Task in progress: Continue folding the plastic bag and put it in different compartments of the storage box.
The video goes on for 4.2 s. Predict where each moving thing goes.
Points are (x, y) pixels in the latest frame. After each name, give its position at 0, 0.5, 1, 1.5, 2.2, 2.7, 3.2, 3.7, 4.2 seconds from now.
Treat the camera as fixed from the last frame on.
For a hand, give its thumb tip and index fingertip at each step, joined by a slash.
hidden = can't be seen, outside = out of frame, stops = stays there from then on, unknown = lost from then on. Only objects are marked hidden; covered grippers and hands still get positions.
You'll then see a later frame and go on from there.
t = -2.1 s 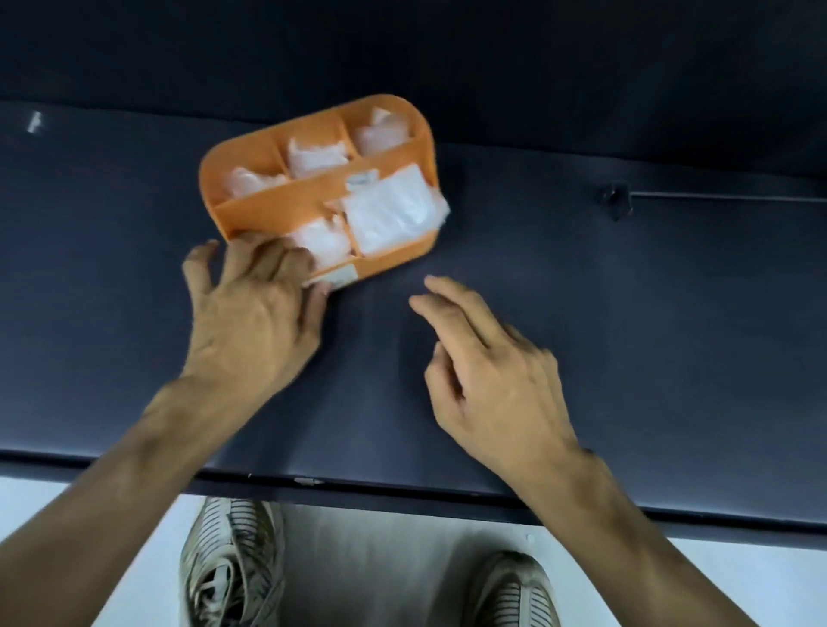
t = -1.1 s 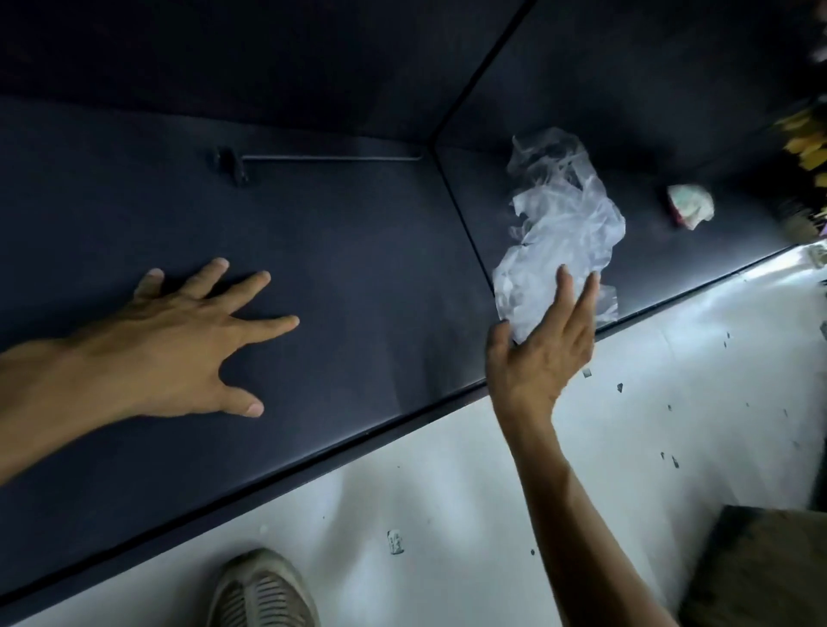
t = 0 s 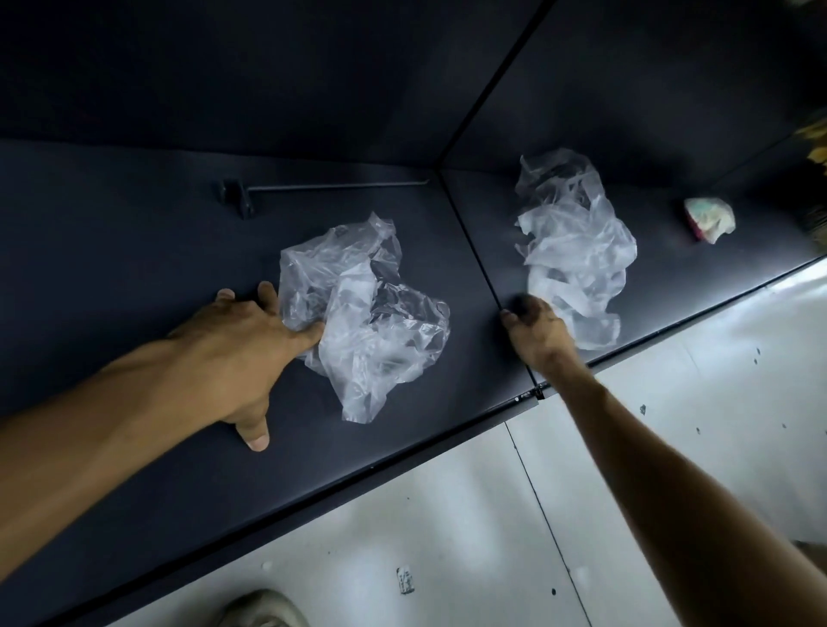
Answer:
clear plastic bag: (362, 317) (362, 317) (255, 363) outside (64, 297) (84, 335) (77, 369) (96, 291) (117, 332)
clear plastic bag: (578, 284) (486, 353) (469, 359) (369, 335) stops
clear plastic bag: (569, 204) (522, 245) (506, 253) (443, 243) stops
left hand: (268, 445)/(333, 318) (273, 443)/(337, 313) (204, 411)/(225, 341) outside outside/(23, 271) (35, 323)/(40, 272) (32, 301)/(23, 262) outside outside
right hand: (500, 316)/(511, 308) (480, 297)/(505, 264) (449, 298)/(456, 260) (57, 382)/(108, 279) (133, 257)/(202, 210) (112, 228)/(116, 238) (78, 225)/(76, 248) (254, 209)/(235, 215) (258, 218)/(205, 236)

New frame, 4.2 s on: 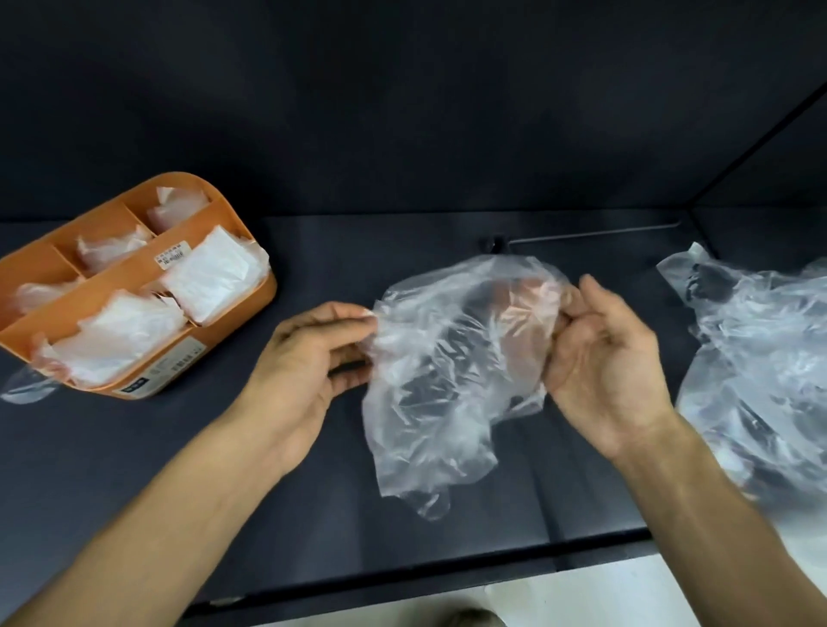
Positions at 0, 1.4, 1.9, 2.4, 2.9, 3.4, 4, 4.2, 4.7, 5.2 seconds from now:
clear plastic bag: (452, 368) (430, 399) (435, 389) (434, 402) (416, 408) (377, 397) (379, 391) (394, 397) (399, 395) (401, 366)
left hand: (376, 330)/(381, 323) (322, 311)/(326, 304) (381, 276)/(391, 286) (371, 409)/(364, 388) (362, 466)/(336, 422) (318, 463)/(326, 429) (315, 468)/(324, 468) (338, 490)/(336, 444) (327, 439)/(303, 381) (312, 361)/(309, 377)
right hand: (566, 282)/(530, 299) (628, 355)/(644, 349) (598, 365)/(598, 344) (499, 324)/(488, 292) (408, 318)/(409, 284) (437, 463)/(410, 435) (455, 520)/(452, 468) (476, 448)/(474, 448) (478, 445)/(484, 402) (486, 365)/(485, 367)

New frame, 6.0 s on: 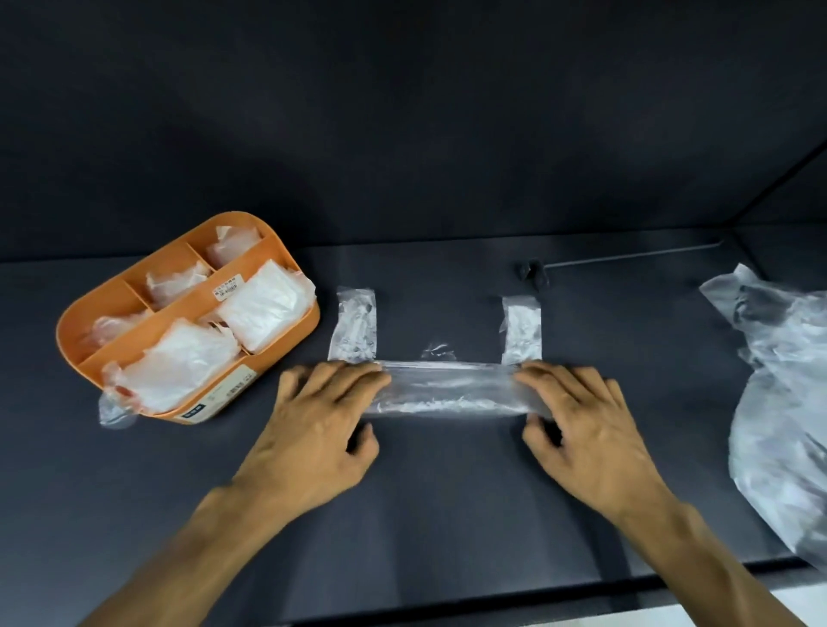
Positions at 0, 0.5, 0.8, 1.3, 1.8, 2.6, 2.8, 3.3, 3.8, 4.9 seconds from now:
clear plastic bag: (446, 388) (445, 399) (437, 420) (445, 341) (461, 433) (464, 414) (469, 415) (449, 397) (438, 407) (444, 406)
left hand: (370, 430)/(382, 381) (390, 366)/(364, 335) (372, 408)/(372, 369) (367, 379)/(376, 363) (389, 506)/(426, 472) (488, 522)/(464, 466) (455, 476)/(452, 435) (474, 484)/(465, 427) (458, 450)/(446, 427) (451, 426)/(444, 382)
right hand: (532, 417)/(520, 376) (532, 370)/(542, 361) (515, 409)/(518, 397) (548, 356)/(537, 283) (507, 387)/(472, 337) (468, 510)/(462, 462) (481, 472)/(483, 454) (488, 466)/(476, 444) (470, 436)/(462, 411) (464, 414)/(448, 406)

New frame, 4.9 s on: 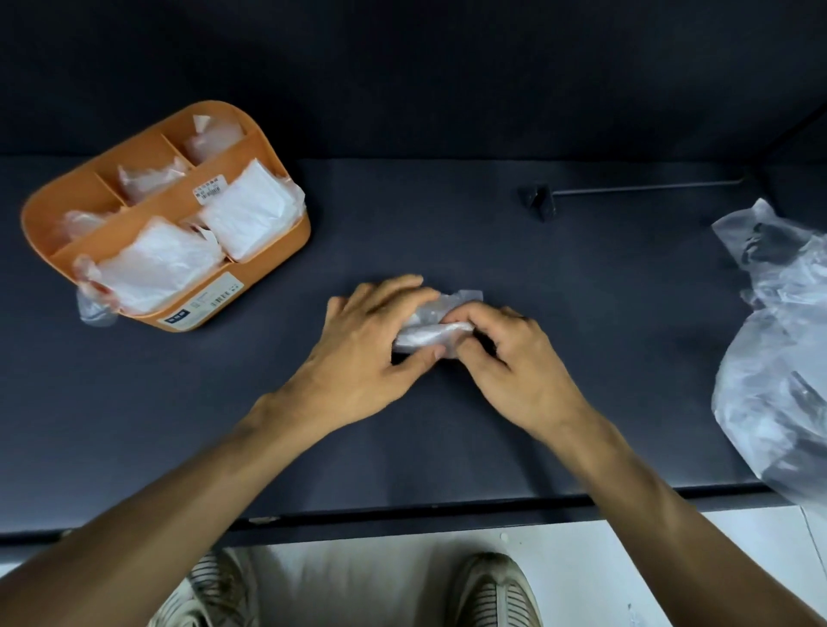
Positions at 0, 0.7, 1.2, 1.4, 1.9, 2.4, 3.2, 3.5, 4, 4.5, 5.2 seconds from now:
orange compartment storage box: (168, 215) (168, 215) (317, 239) (309, 255) (326, 242) (254, 218) (296, 208) stops
clear plastic bag: (435, 326) (429, 333) (355, 273) (247, 212) (260, 203) (190, 199) hidden hidden hidden (194, 191) (194, 191)
clear plastic bag: (775, 401) (775, 401) (775, 401) (775, 401) (775, 401) (775, 401) (775, 401) (738, 346) (554, 345) (533, 339) (516, 376)
clear plastic bag: (778, 259) (778, 259) (778, 259) (778, 259) (778, 259) (778, 259) (778, 259) outside (739, 262) (805, 228) (805, 228)
left hand: (441, 345)/(437, 303) (194, 289)/(169, 261) (299, 340)/(308, 311) (248, 318)/(244, 295) (267, 280)/(260, 239) (197, 248)/(175, 242) (500, 388)/(487, 338) (522, 372)/(506, 338) (460, 317)/(484, 327) (421, 351)/(451, 315) (409, 412)/(403, 412)
right hand: (455, 335)/(440, 327) (453, 306)/(444, 313) (389, 233)/(386, 223) (292, 177)/(285, 168) (294, 243)/(286, 223) (307, 277)/(289, 238) (704, 411)/(759, 368) (586, 403)/(578, 376) (599, 358)/(608, 317) (619, 333)/(631, 329) (628, 445)/(622, 452)

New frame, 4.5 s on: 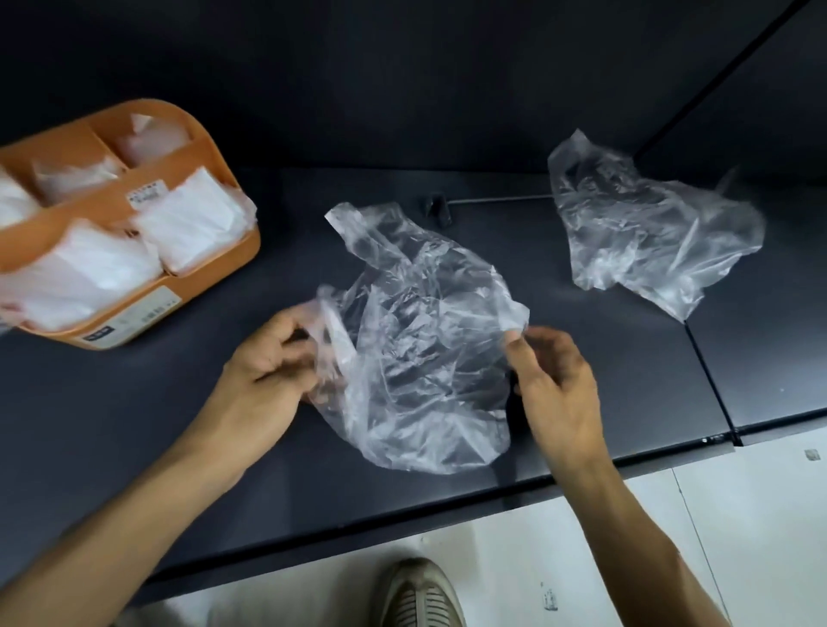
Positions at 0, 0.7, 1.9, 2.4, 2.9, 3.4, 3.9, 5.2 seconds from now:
clear plastic bag: (420, 349) (408, 384) (452, 363) (458, 368) (470, 377) (486, 384) (454, 399) (396, 382)
left hand: (318, 368)/(346, 329) (297, 435)/(293, 436) (238, 414)/(238, 417) (343, 292)/(340, 288) (303, 321)/(296, 300) (260, 307)/(274, 275) (294, 414)/(323, 397) (320, 500)/(335, 494)
right hand: (506, 335)/(518, 330) (516, 441)/(512, 447) (573, 378)/(572, 414) (524, 287)/(534, 305) (545, 262)/(555, 284) (568, 264)/(568, 291) (527, 380)/(533, 352) (461, 501)/(458, 461)

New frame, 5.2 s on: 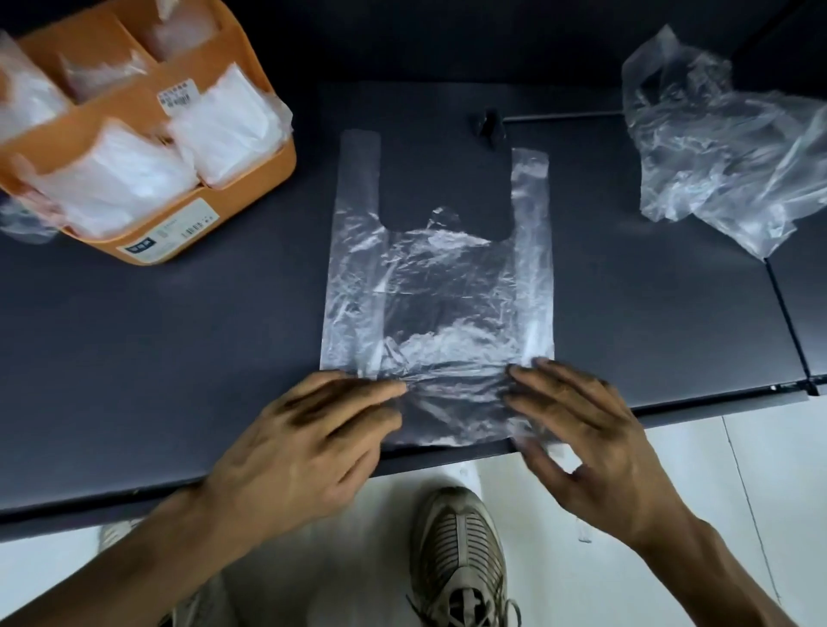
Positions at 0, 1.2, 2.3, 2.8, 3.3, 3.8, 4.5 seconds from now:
clear plastic bag: (442, 317) (466, 288) (450, 298) (450, 293) (452, 298) (441, 246) (447, 249)
left hand: (372, 424)/(385, 419) (381, 330)/(332, 292) (367, 323)/(372, 307) (361, 294)/(350, 227) (353, 323)/(367, 279) (327, 213)/(328, 205) (366, 208)/(348, 210)
right hand: (511, 433)/(508, 395) (559, 302)/(589, 304) (562, 322)/(545, 313) (566, 298)/(570, 274) (537, 329)/(526, 287) (521, 233)/(541, 207) (514, 259)/(531, 251)

